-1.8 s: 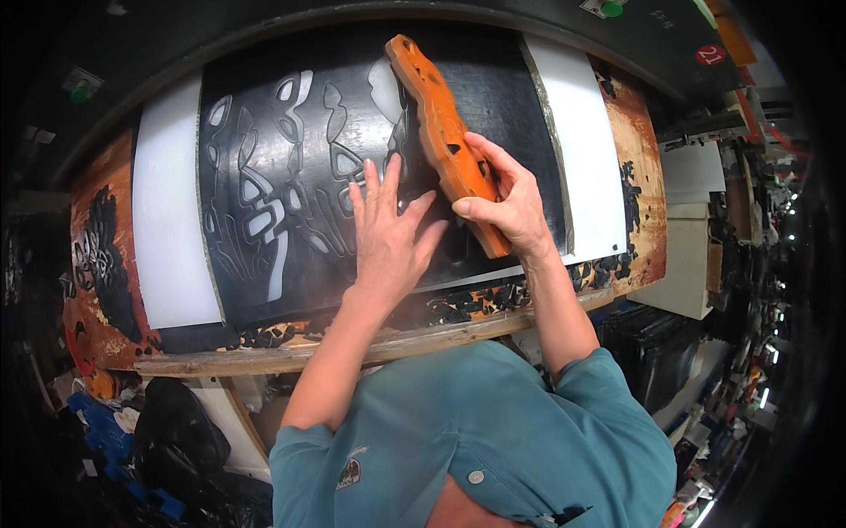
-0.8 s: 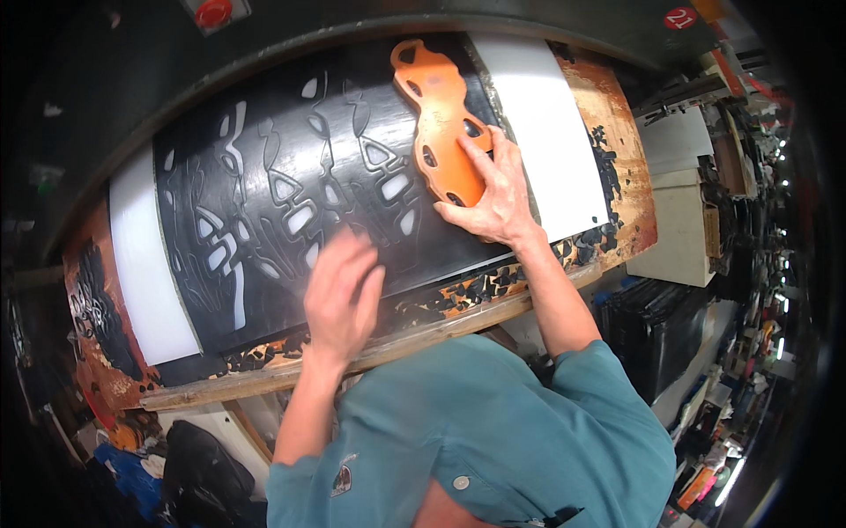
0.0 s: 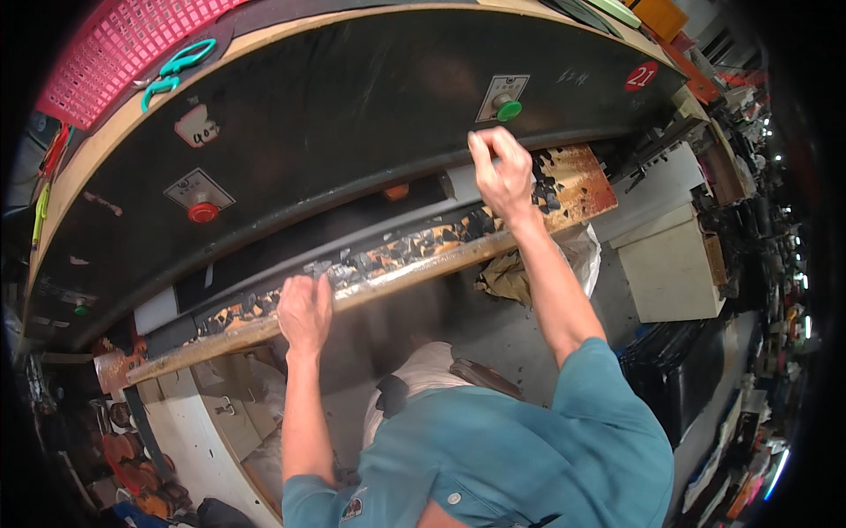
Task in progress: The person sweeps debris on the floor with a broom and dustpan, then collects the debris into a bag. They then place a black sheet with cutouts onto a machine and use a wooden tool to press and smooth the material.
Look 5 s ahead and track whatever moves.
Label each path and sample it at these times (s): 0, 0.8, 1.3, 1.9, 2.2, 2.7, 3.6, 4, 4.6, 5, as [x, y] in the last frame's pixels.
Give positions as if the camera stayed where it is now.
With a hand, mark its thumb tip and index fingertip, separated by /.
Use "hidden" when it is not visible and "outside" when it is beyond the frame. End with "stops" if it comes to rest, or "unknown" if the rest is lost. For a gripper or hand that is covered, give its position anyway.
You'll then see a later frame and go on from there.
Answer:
orange wooden cutting die: [397, 191] [397, 191] [397, 191] [452, 290] [510, 271] [573, 282] [534, 272] stops
large black sheet with cutouts: [317, 238] [317, 238] [317, 238] [317, 238] [317, 238] [317, 238] [317, 238] [357, 308] [281, 369] [281, 369]
sliding wooden press table with white board: [377, 264] [374, 259] [387, 347] [371, 454] stops
left hand: [324, 281]/[317, 295] [332, 271]/[322, 287] [378, 366]/[368, 379] [425, 349]/[414, 320] [420, 347]/[411, 318] [421, 337]/[420, 326] [260, 443]/[229, 441] [254, 439]/[247, 429] [262, 414]/[260, 401] [247, 417]/[261, 404]
right hand: [476, 139]/[481, 147] [472, 209]/[478, 215] [490, 271]/[500, 255] [463, 351]/[479, 282] [542, 322]/[522, 269] [633, 299]/[572, 266] [354, 408]/[336, 388] [277, 445]/[262, 421] [263, 407]/[261, 407] [261, 406]/[265, 411]

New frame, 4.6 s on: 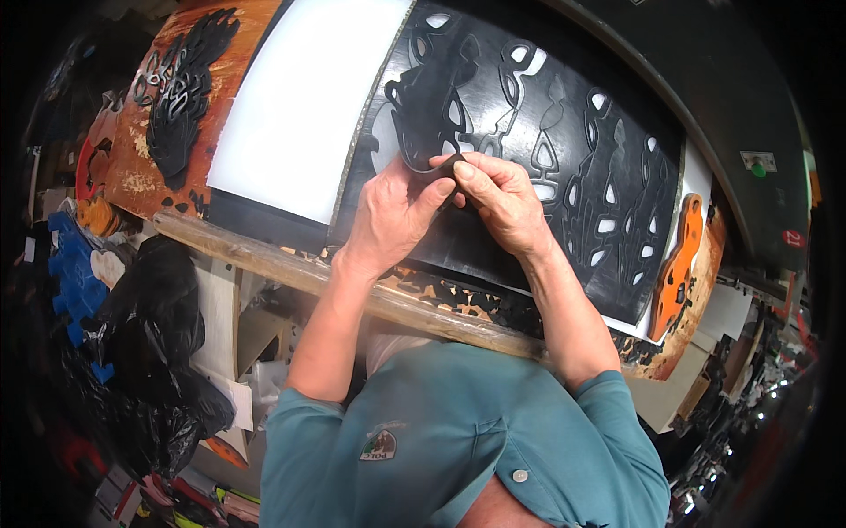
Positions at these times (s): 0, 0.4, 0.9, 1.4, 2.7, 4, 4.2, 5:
large black sheet with cutouts: [529, 152] [529, 152] [528, 179] [534, 213] stops
bunch of black cut-out pieces: [430, 106] [434, 116] [646, 115] [554, 179] [551, 178] [603, 212] [603, 209] [602, 218]
left hand: [452, 173]/[437, 158] [419, 162]/[429, 163] [342, 135]/[380, 148] [404, 254]/[397, 231] [528, 274]/[510, 268] [475, 295]/[481, 299] [475, 297]/[482, 300] [523, 293]/[535, 304]
right hand: [456, 166]/[430, 165] [455, 164]/[436, 173] [676, 161]/[666, 157] [549, 232]/[549, 215] [585, 205]/[563, 212] [578, 260]/[587, 252] [570, 266]/[581, 256] [566, 283]/[578, 268]

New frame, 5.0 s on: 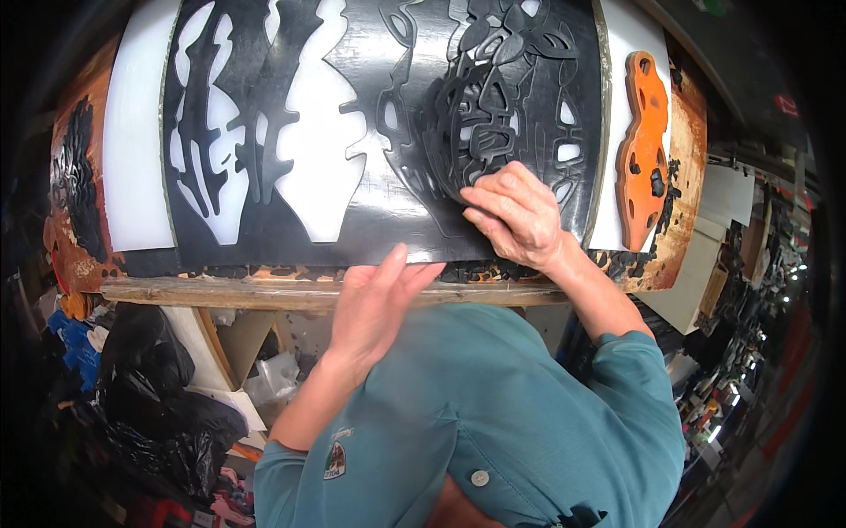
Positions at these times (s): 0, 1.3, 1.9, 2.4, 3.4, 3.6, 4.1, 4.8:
large black sheet with cutouts: [383, 139] [371, 117] [384, 120] [379, 132] [415, 123] [405, 120] [400, 128] [385, 104]
bunch of black cut-out pieces: [486, 112] [461, 119] [651, 102] [574, 127] [565, 115] [570, 123] [560, 123] [567, 119]
left hand: [397, 243]/[426, 250] [415, 133]/[418, 149] [355, 199]/[381, 199] [438, 275]/[461, 282] [533, 292]/[528, 285] [571, 238]/[536, 216] [570, 186]/[529, 178] [539, 175]/[511, 179]
right hand: [466, 210]/[466, 189] [503, 123]/[472, 136] [667, 158]/[669, 144] [547, 197]/[558, 183] [577, 175]/[566, 185] [586, 161]/[566, 174] [579, 162]/[556, 181] [577, 176]/[549, 191]

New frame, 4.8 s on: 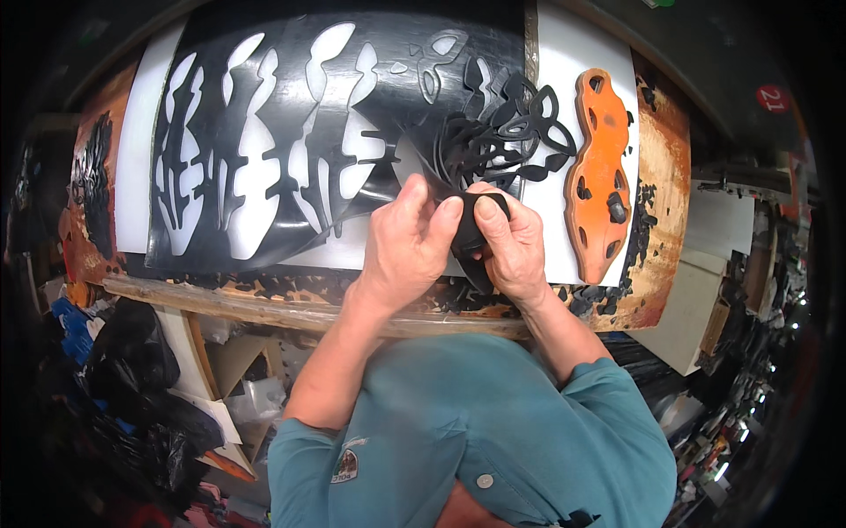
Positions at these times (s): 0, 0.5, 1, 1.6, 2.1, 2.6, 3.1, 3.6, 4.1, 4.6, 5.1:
orange wooden cutting die: [600, 172] [600, 172] [600, 172] [600, 172] [600, 172] [600, 172] [600, 172] [603, 158] [611, 158] [604, 155] [646, 187]
large black sheet with cutouts: [337, 145] [343, 138] [306, 134] [306, 134] [306, 134] [306, 134] [306, 134] [306, 134] [306, 134] [306, 134] [320, 127]
bunch of black cut-out pieces: [489, 145] [520, 156] [737, 142] [371, 174] [104, 88] [100, 185] [100, 177] [100, 177] [92, 182] stops
left hand: [453, 204]/[429, 210] [407, 209]/[408, 211] [421, 288]/[421, 290] [362, 270]/[384, 274] unknown
right hand: [483, 200]/[461, 218] [598, 159]/[571, 149] [783, 177]/[764, 146] [386, 317]/[384, 292] [505, 151]/[497, 153] [512, 152]/[514, 153] [525, 163]/[532, 157] [581, 219]/[628, 195] [595, 218]/[635, 198] [576, 222]/[629, 186] [638, 253]/[651, 198]

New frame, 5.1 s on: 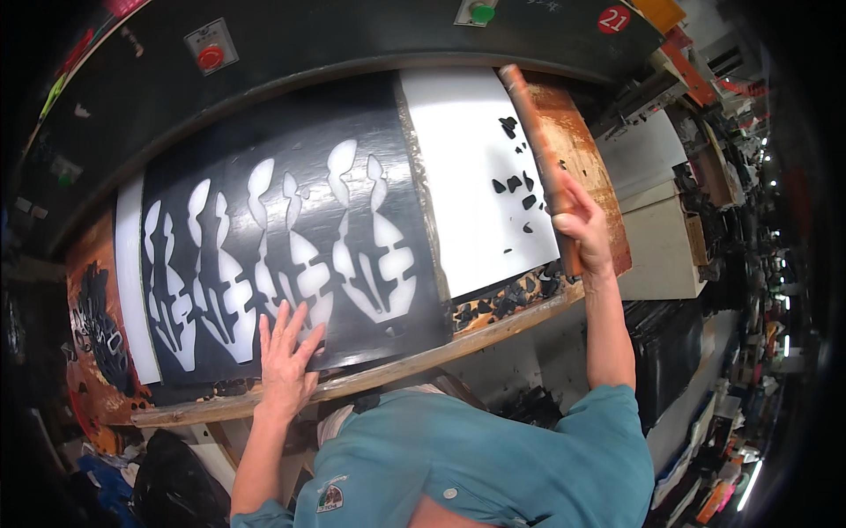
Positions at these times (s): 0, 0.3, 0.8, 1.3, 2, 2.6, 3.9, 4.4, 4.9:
orange wooden cutting die: [542, 165] [557, 155] [516, 164] [475, 162] [477, 184] [446, 208] [401, 207] [220, 222] [220, 246]
large black sheet with cutouts: [284, 238] [282, 239] [286, 242] [314, 269] [310, 273] [303, 369] stops
left hand: [304, 367]/[321, 329] [302, 366]/[318, 326] [307, 366]/[323, 325] [392, 449]/[396, 427] [401, 431]/[396, 409] [234, 299]/[228, 272] [198, 305]/[184, 280] [199, 304]/[177, 272] [200, 301]/[183, 270]
right hand: [559, 215]/[555, 170] [610, 194]/[532, 157] [560, 165]/[502, 165] [479, 220]/[507, 163] [474, 238]/[493, 177] [514, 207]/[518, 187] [390, 275]/[417, 198] [221, 297]/[219, 229] [255, 323]/[223, 239]

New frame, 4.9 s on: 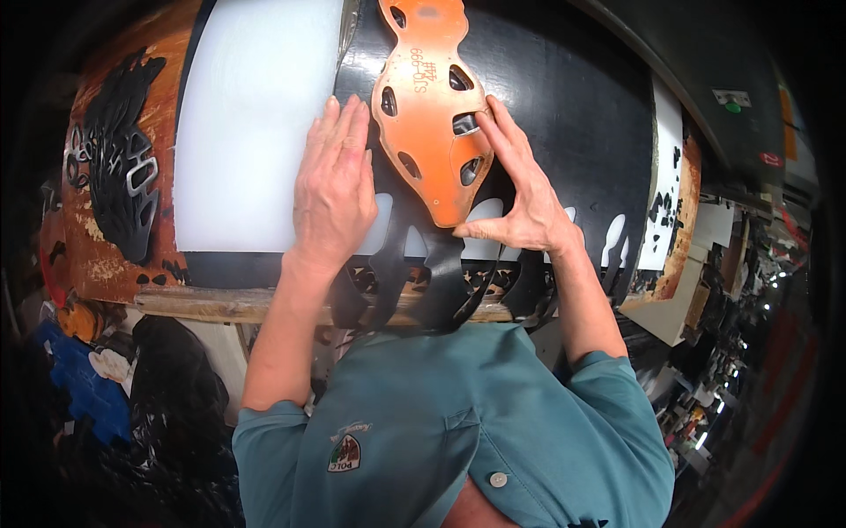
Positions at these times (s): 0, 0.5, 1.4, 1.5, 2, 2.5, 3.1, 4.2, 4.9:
orange wooden cutting die: [428, 99] [411, 97] [365, 171] [365, 171] [365, 171] [365, 171] [365, 171] [463, 256] [517, 260]
sliding wooden press table with white board: [443, 288] [443, 288] [470, 222] [467, 225] [458, 244] [465, 282] [459, 410] stops
left hand: [355, 155]/[363, 103] [345, 155]/[349, 111] [383, 249]/[371, 261] [389, 248]/[375, 259] [409, 260]/[394, 263] [403, 272]/[392, 281] [405, 373]/[402, 380] [442, 352]/[417, 316] [389, 341]/[379, 342]
right hand: [450, 220]/[473, 102] [441, 221]/[470, 120] [721, 241]/[708, 234] [689, 250]/[676, 245] [563, 236]/[569, 247] [573, 255]/[565, 265] [622, 253]/[640, 242] [479, 358]/[481, 263] [528, 347]/[526, 264]

